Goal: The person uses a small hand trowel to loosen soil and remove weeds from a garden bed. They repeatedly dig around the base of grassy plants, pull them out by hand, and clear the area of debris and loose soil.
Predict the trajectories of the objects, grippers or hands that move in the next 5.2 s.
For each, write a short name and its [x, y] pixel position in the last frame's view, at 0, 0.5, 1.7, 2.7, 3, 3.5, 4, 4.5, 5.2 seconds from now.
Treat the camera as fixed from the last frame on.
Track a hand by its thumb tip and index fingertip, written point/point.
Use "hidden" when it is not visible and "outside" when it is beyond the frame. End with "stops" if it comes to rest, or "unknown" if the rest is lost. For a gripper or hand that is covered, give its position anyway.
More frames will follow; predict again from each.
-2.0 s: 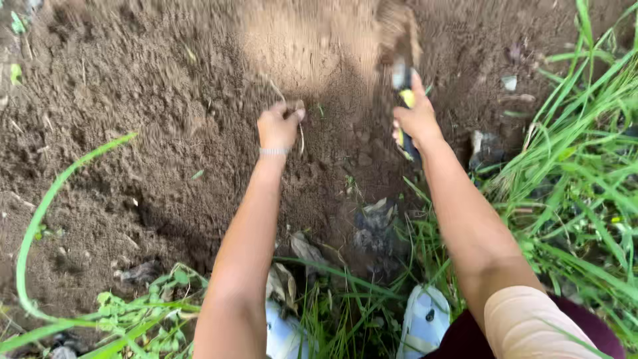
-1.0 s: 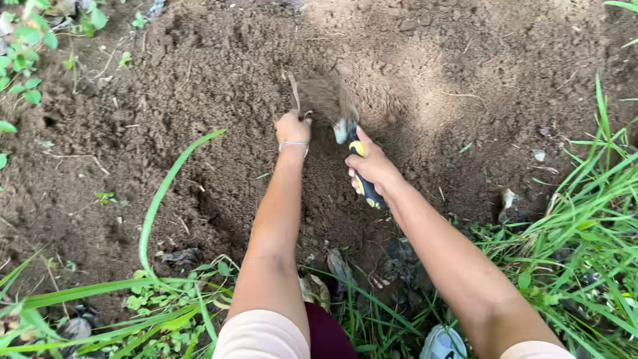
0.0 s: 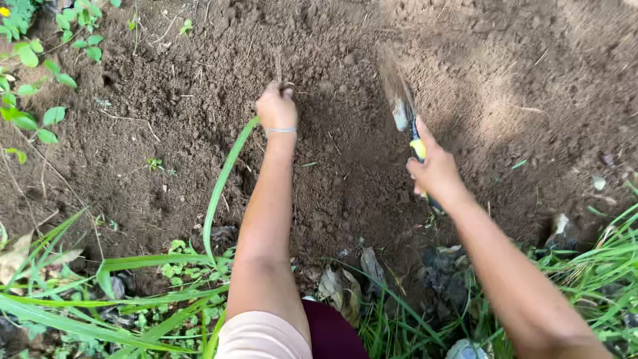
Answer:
hand trowel with black and yellow handle: [412, 130] [383, 147] [477, 151] [634, 212] [604, 224] [555, 228] [559, 220] [517, 210] [371, 243]
bunch of dry roots and twigs: [282, 83] [299, 92] [294, 91] [412, 158] [536, 265] hidden hidden hidden hidden
left hand: [286, 87]/[282, 85] [291, 112]/[292, 107] [295, 95]/[290, 88] [410, 164]/[413, 158] [521, 282]/[534, 268] [480, 233]/[484, 220] [513, 280]/[511, 271] [395, 190]/[395, 182] [211, 238]/[212, 231]
right hand: [411, 165]/[424, 117] [372, 174]/[390, 139] [482, 194]/[490, 150] outside outside/[625, 225] [578, 271]/[574, 233] [583, 264]/[582, 231] [524, 271]/[521, 234] [416, 280]/[393, 243]

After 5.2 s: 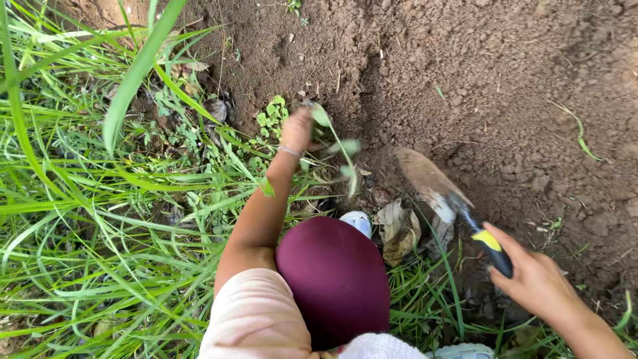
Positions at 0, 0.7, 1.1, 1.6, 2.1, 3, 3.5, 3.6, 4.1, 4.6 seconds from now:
hand trowel with black and yellow handle: [463, 208] [431, 195] [439, 199] [347, 161] [327, 146] [321, 151] [408, 177] [438, 176] [527, 217] [412, 102]
small leafy weed bunch: [272, 118] [270, 97] [258, 117] [276, 102] [267, 112] [264, 108] [260, 83] [271, 61] [388, 47] [381, 38]
left hand: [308, 117]/[312, 111] [285, 103]/[269, 106] [256, 117]/[255, 119] [289, 126]/[278, 106] [274, 126]/[269, 123] [271, 122]/[263, 115] [275, 81]/[270, 77] [280, 59]/[275, 53] [375, 43]/[374, 34] [367, 44]/[378, 40]
right hand: [488, 272]/[489, 223] [446, 250]/[453, 206] [456, 256]/[464, 212] [383, 217]/[377, 165] [341, 179]/[343, 159] [344, 179]/[343, 161] [432, 226]/[433, 190] [462, 231]/[466, 193] [546, 292]/[568, 258] [416, 152]/[427, 126]

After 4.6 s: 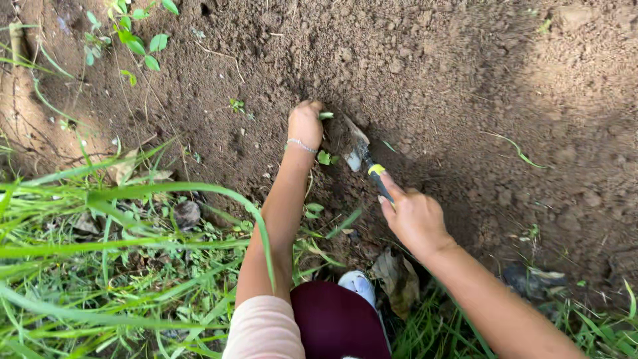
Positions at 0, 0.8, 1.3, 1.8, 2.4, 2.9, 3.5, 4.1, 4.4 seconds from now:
hand trowel with black and yellow handle: [367, 160] [364, 160] [517, 273] outside outside outside [636, 307] [606, 290] hidden
small leafy weed bunch: [321, 118] [321, 91] [520, 123] hidden hidden hidden hidden hidden hidden
left hand: [313, 116]/[321, 110] [317, 88]/[320, 80] [522, 137]/[533, 113] outside [566, 275]/[563, 272] [359, 237]/[354, 220] [349, 197]/[349, 181] [224, 267]/[226, 254] outside/[196, 355]
right hand: [386, 202]/[387, 176] [378, 194]/[376, 163] [541, 336]/[538, 287] outside outside outside outside outside unknown

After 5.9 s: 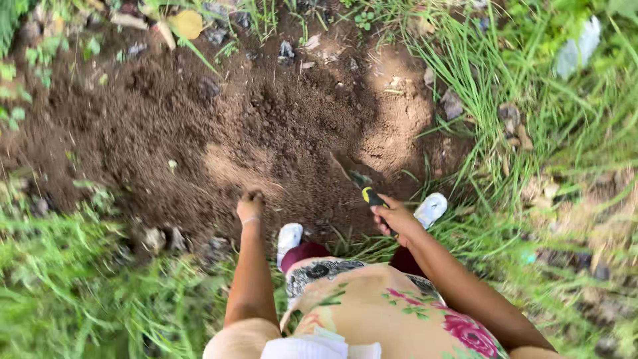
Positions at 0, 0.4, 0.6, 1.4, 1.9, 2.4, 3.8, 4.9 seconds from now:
hand trowel with black and yellow handle: [364, 187] [471, 122] [509, 65] outside outside outside [223, 39] [206, 4]
long-bladed grass sprig with pale root: [202, 58] [202, 58] [202, 58] [202, 58] [202, 58] [202, 58] [204, 84] [201, 49]
left hand: [257, 191]/[253, 188] [311, 183]/[309, 182] [318, 216]/[311, 219] [322, 66]/[322, 70] [299, 35]/[301, 43] [321, 21]/[322, 29] [219, 92]/[220, 91] [217, 69]/[218, 72]
right hand: [373, 211]/[370, 198] [493, 143]/[481, 126] [534, 82]/[517, 68] outside outside outside [234, 17]/[221, 27] outside

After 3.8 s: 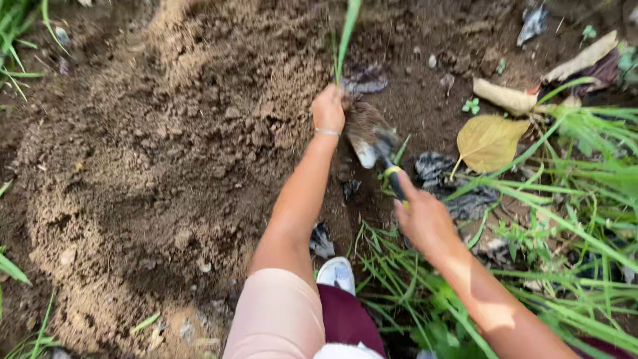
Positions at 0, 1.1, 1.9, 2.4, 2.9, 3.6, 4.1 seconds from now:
hand trowel with black and yellow handle: [385, 160] [451, 181] [461, 193] [434, 227] [443, 207] [403, 235] [429, 233]
long-bladed grass sprig with pale root: [342, 60] [378, 94] [404, 122] [405, 166] [385, 109] [381, 172] [403, 176]
left hand: [339, 90]/[341, 93] [357, 110]/[353, 109] [376, 127]/[380, 129] [388, 166]/[393, 163] [368, 127]/[370, 126] [370, 176]/[371, 175] [387, 176]/[392, 171]
right hand: [398, 206]/[402, 173] [472, 240]/[478, 200] [485, 250]/[486, 208] [448, 273]/[455, 242] [465, 265]/[466, 228] [423, 271]/[421, 241] [443, 280]/[446, 252]

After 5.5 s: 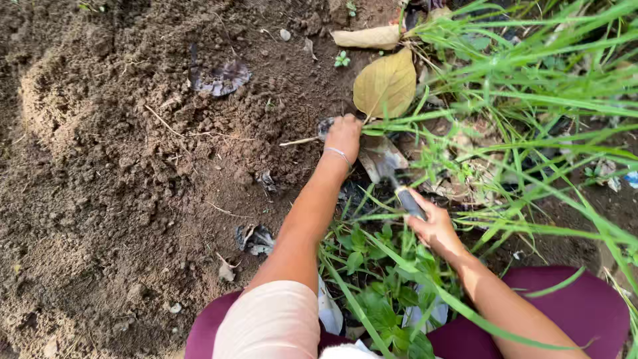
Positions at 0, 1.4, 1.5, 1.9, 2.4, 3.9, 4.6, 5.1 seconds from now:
hand trowel with black and yellow handle: [394, 179] [472, 145] [466, 127] [450, 107] [453, 101] [414, 111] [453, 101] [452, 102]
long-bladed grass sprig with pale root: [365, 129] [342, 55] [350, 60] [356, 56] [374, 26] [387, 46] [342, 23] outside
large yellow leaf: [385, 86] [360, 29] [364, 30] [379, 1] outside [393, 1] [371, 11] [351, 53]
tall green grass clump: [474, 42] [474, 42] [474, 42] [474, 42] [461, 26] [419, 16] outside outside
left hand: [353, 133]/[357, 130] [326, 64]/[328, 57] [334, 64]/[333, 59] [342, 59]/[346, 55] [361, 31]/[362, 13] [390, 33]/[387, 36] [343, 17]/[340, 20] [354, 15]/outside
right hand: [407, 219]/[410, 190] [505, 201]/[501, 160] [492, 165]/[489, 134] [469, 135]/[470, 118] [471, 128]/[471, 112] [426, 146]/[426, 132] [472, 137]/[475, 112] [469, 121]/[471, 107]

